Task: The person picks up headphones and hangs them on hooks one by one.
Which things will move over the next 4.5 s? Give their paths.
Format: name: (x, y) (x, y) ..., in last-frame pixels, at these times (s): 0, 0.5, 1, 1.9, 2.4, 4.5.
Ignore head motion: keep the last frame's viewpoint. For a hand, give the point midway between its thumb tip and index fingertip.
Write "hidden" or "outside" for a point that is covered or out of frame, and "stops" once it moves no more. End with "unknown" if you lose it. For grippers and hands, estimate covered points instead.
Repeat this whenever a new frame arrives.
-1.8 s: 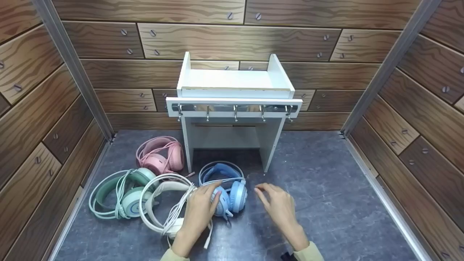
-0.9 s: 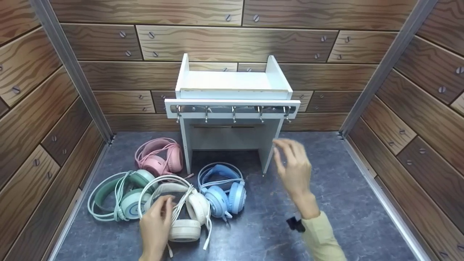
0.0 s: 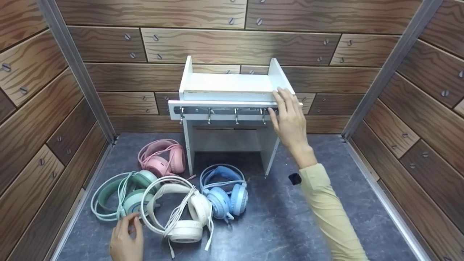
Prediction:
white headphones: (178, 209) (178, 209) (178, 209) (177, 208) (177, 209) (166, 203)
left hand: (147, 216) (144, 219) (155, 220) (162, 225) (163, 224) (146, 205)

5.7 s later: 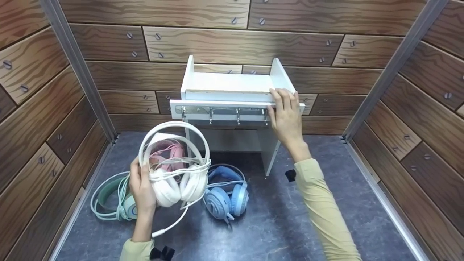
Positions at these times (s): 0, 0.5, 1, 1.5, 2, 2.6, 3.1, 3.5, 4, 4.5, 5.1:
white headphones: (175, 166) (180, 160) (181, 157) (183, 152) (184, 150) stops
left hand: (155, 162) (161, 156) (164, 156) (165, 150) (166, 148) (164, 150) (160, 165) (173, 174) (195, 186) (208, 192) (217, 194)

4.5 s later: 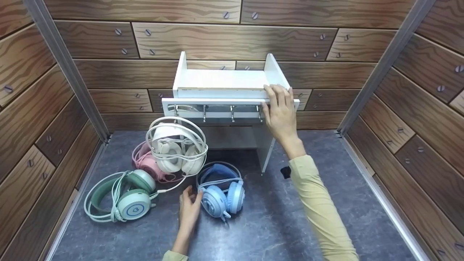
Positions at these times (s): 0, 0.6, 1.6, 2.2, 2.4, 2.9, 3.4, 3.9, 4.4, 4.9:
blue headphones: (220, 190) (221, 190) (224, 189) (229, 189) (230, 189) (233, 190) (233, 191) (232, 190) (231, 188) (228, 184)
left hand: (204, 190) (213, 192) (217, 194) (223, 195) (223, 196) (227, 198) (227, 200) (224, 199) (223, 198) (219, 196)

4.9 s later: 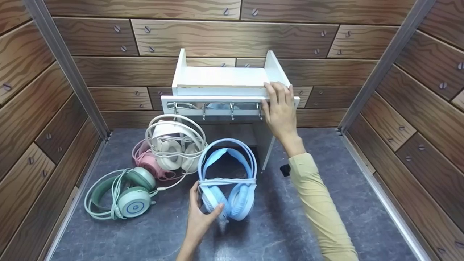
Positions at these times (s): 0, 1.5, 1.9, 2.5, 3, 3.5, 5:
blue headphones: (228, 181) (211, 159) (209, 155) stops
left hand: (219, 193) (203, 175) (204, 173) (206, 173) (205, 173) (193, 172) (132, 195)

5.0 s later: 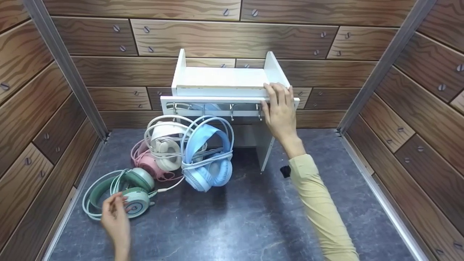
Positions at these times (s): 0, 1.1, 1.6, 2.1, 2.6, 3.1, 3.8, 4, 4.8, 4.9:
mint green headphones: (119, 194) (119, 194) (118, 194) (112, 197) (105, 198) (105, 197) (100, 201) (99, 200) (106, 199) (109, 199)
left hand: (131, 196) (106, 217) (110, 212) (101, 215) (90, 214) (89, 207) (81, 209) (77, 208) (77, 202) (80, 200)

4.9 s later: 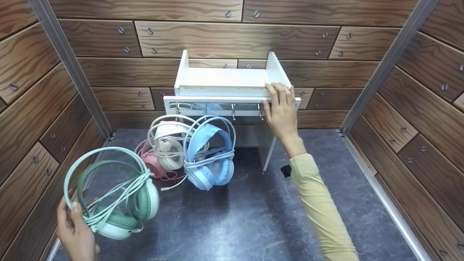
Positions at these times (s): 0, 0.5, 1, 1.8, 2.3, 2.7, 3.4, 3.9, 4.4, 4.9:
mint green headphones: (113, 195) (134, 196) (155, 194) (187, 190) (206, 181) (217, 171) (245, 160) (253, 154) (257, 155) (259, 150)
left hand: (85, 198) (107, 191) (129, 186) (161, 177) (181, 167) (194, 157) (225, 143) (236, 137) (247, 143) (250, 148)
right hand: (271, 97) (271, 97) (271, 97) (271, 97) (271, 97) (271, 98) (283, 97) (284, 97) unknown

